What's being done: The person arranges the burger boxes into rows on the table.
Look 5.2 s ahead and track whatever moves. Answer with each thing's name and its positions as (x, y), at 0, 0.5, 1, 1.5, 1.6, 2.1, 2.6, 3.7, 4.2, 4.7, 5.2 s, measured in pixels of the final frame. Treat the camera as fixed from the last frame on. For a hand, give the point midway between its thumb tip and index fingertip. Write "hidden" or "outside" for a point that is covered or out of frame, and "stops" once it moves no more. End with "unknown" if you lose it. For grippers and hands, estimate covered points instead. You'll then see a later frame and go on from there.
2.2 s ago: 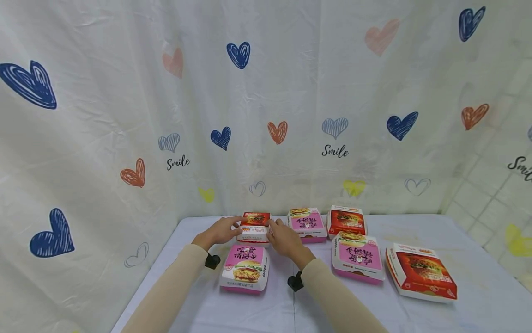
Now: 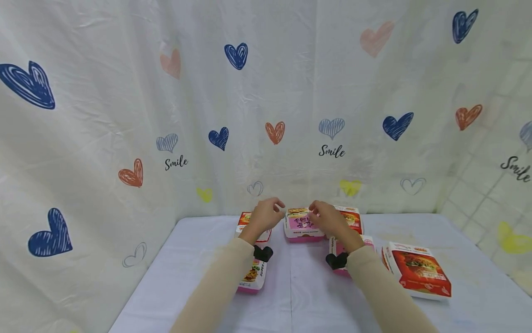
left hand: (291, 210) (302, 218) (302, 221) (301, 223) (301, 224) (301, 223) (302, 221) (300, 222) stops
right hand: (316, 213) (321, 218) (320, 222) (320, 227) (320, 228) (319, 231) (318, 229) stops

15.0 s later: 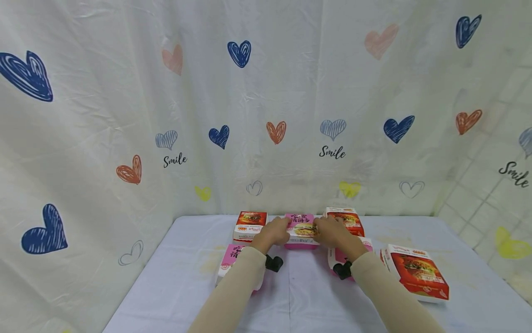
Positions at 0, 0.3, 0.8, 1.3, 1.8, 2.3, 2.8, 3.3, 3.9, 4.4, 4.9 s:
pink burger box: (351, 258) (351, 258) (351, 258) (353, 256) (352, 257) (353, 258) (350, 262) (338, 268) (324, 272) (315, 272) (310, 271)
left hand: (297, 229) (301, 224) (325, 237) (343, 257) (345, 261) (346, 263) (343, 267) (331, 268) (316, 273) (307, 271) (300, 268)
right hand: (320, 235) (323, 230) (347, 230) (358, 243) (360, 248) (359, 250) (355, 254) (345, 258) (336, 258) (328, 258) (324, 261)

